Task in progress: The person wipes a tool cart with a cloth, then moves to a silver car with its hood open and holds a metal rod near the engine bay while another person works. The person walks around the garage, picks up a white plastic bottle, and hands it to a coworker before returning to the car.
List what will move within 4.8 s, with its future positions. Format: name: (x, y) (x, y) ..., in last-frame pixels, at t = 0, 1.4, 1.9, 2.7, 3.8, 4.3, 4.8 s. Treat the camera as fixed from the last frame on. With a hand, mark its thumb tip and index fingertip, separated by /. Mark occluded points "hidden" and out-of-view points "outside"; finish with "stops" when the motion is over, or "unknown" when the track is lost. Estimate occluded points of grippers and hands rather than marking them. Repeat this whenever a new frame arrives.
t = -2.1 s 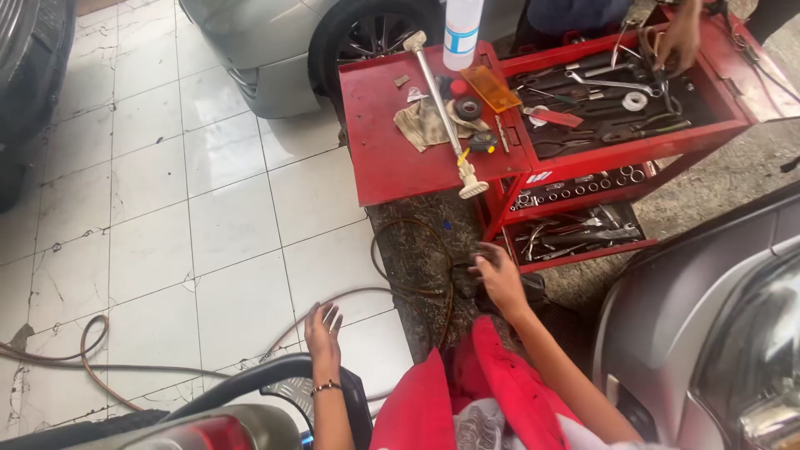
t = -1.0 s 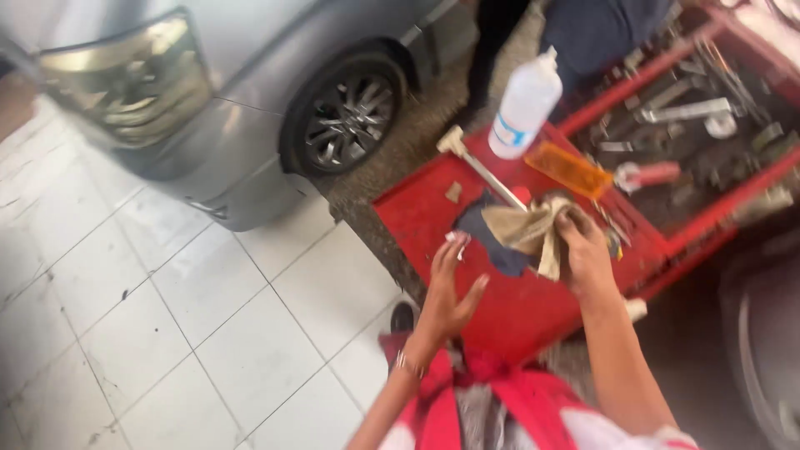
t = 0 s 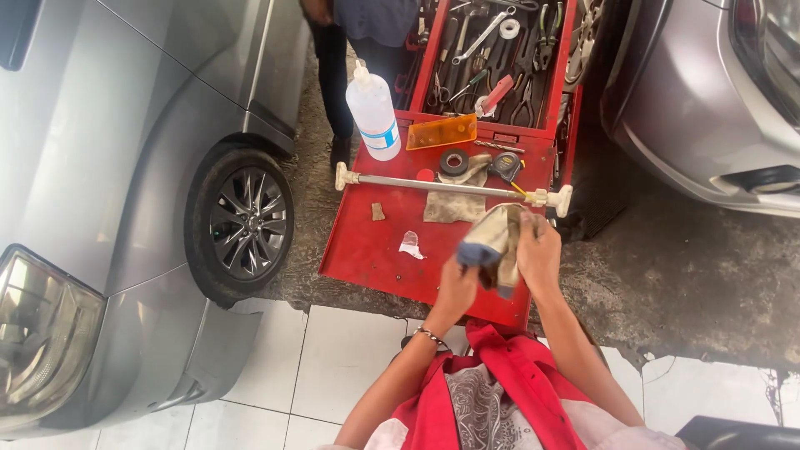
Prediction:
dirty beige work glove with blue patches: (492, 247) (435, 217) (428, 208) (425, 226) (409, 171) (408, 185) (411, 199)
left hand: (477, 255)/(481, 253) (431, 227)/(436, 219) (415, 206)/(417, 196) (415, 207)/(409, 230) (400, 194)/(427, 188) (395, 196)/(425, 189) (398, 199)/(425, 210)
right hand: (523, 216)/(518, 216) (453, 193)/(449, 181) (448, 200)/(449, 194) (449, 207)/(443, 215) (401, 202)/(414, 181) (372, 216)/(400, 185) (410, 202)/(397, 227)

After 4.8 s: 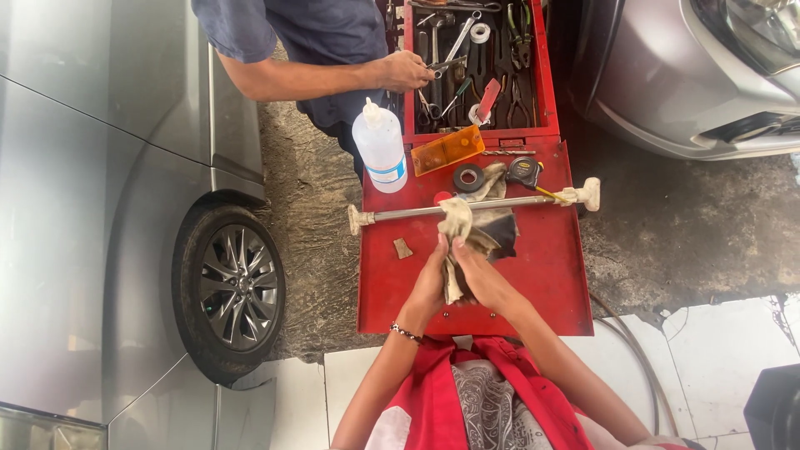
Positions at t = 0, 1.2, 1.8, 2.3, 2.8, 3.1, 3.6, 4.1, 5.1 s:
dirty beige work glove with blue patches: (461, 238) (460, 222) (455, 225) (457, 227) (463, 263) (472, 267) (476, 255) (477, 249) (477, 258)
left hand: (439, 239)/(468, 242) (479, 258)/(480, 229) (440, 239)/(431, 211) (441, 233)/(429, 210) (356, 234)/(401, 211) (376, 233)/(420, 216) (444, 250)/(438, 219) (448, 246)/(425, 220) (456, 242)/(462, 223)
right hand: (460, 241)/(443, 267) (476, 220)/(473, 214) (461, 242)/(447, 231) (453, 243)/(448, 240) (477, 240)/(463, 244) (484, 234)/(464, 243) (480, 239)/(470, 243) (472, 249)/(466, 246) (474, 239)/(462, 238)

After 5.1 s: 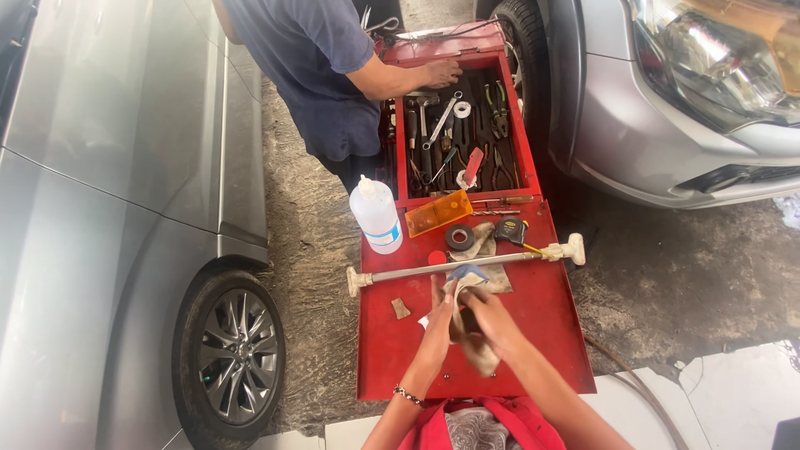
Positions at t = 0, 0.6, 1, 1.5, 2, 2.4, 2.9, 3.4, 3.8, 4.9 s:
dirty beige work glove with blue patches: (466, 312) (471, 296) (470, 329) (491, 315) (477, 332) (454, 314) stops
roll of black tape: (459, 238) (459, 238) (459, 238) (459, 238) (459, 238) (453, 234) (470, 286) (466, 281) (454, 285) (474, 307)
left hand: (447, 297)/(453, 278) (479, 319)/(486, 307) (461, 314)/(466, 304) (501, 349)/(494, 309) (468, 330)/(465, 319) (444, 332)/(426, 312) (467, 303)/(450, 265) (475, 298)/(457, 259) (449, 287)/(444, 263) (452, 290)/(459, 306)
right hand: (466, 293)/(455, 292) (483, 289)/(470, 296) (464, 299)/(453, 303) (500, 302)/(487, 309) (491, 271)/(492, 256) (454, 247)/(456, 231) (482, 292)/(469, 279) (481, 303)/(464, 287) (471, 303)/(453, 283) (489, 283)/(472, 297)

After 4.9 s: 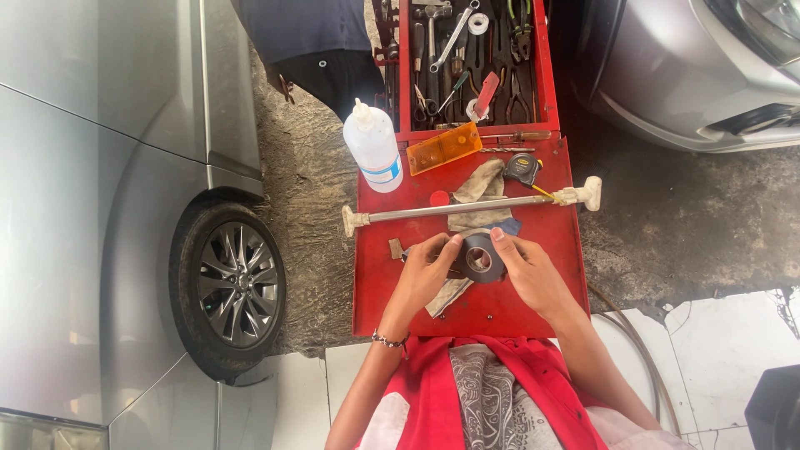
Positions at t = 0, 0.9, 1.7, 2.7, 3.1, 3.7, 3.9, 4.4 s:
roll of black tape: (480, 259) (467, 261) (469, 262) (443, 275) (453, 262) (455, 264) (455, 264) hidden
left hand: (456, 238)/(463, 255) (456, 247)/(466, 232) (461, 257)/(467, 235) (439, 271)/(435, 255) (455, 261)/(450, 243) (581, 250)/(575, 239) (601, 246)/(594, 236) (673, 207)/(671, 197)
right hand: (498, 233)/(477, 246) (483, 243)/(474, 257) (495, 250)/(478, 256) (512, 268)/(503, 262) (563, 261)/(550, 258) (707, 237)/(686, 238) (763, 223)/(736, 225) outside

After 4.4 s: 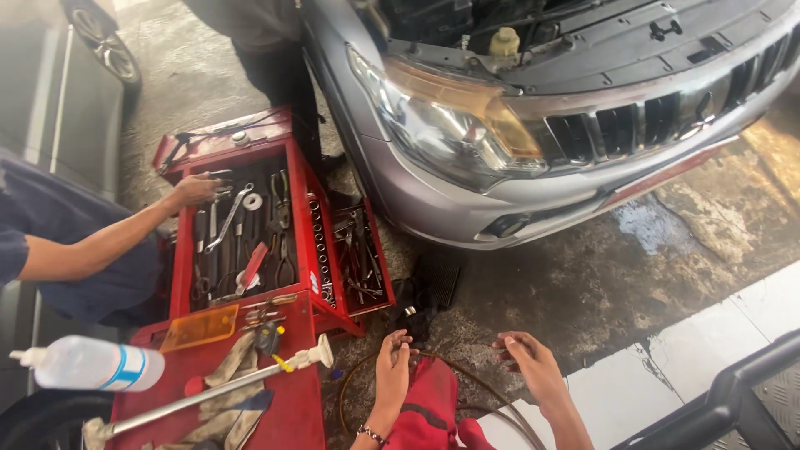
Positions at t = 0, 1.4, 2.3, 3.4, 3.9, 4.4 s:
left hand: (404, 345)/(406, 333) (470, 53)/(470, 46) (477, 53)/(477, 48) (478, 48)/(476, 43) stops
right hand: (512, 339)/(499, 340) (550, 67)/(548, 65) stops

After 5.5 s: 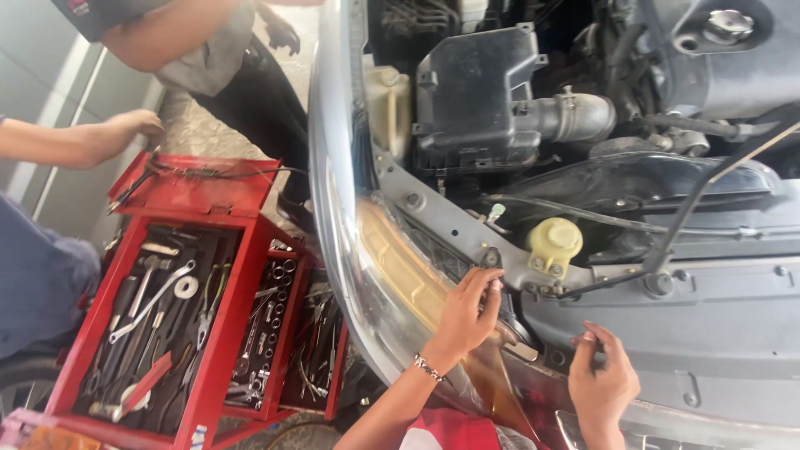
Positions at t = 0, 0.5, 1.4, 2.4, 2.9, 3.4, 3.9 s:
left hand: (498, 285)/(503, 273) (498, 284)/(502, 272) (497, 273)/(502, 264) (515, 225)/(518, 222) stops
right hand: (590, 334)/(591, 325) (587, 333)/(586, 325) (591, 329)/(588, 321) (589, 261)/(587, 253) (604, 264)/(601, 255) (635, 266)/(632, 260) (622, 267)/(619, 264)

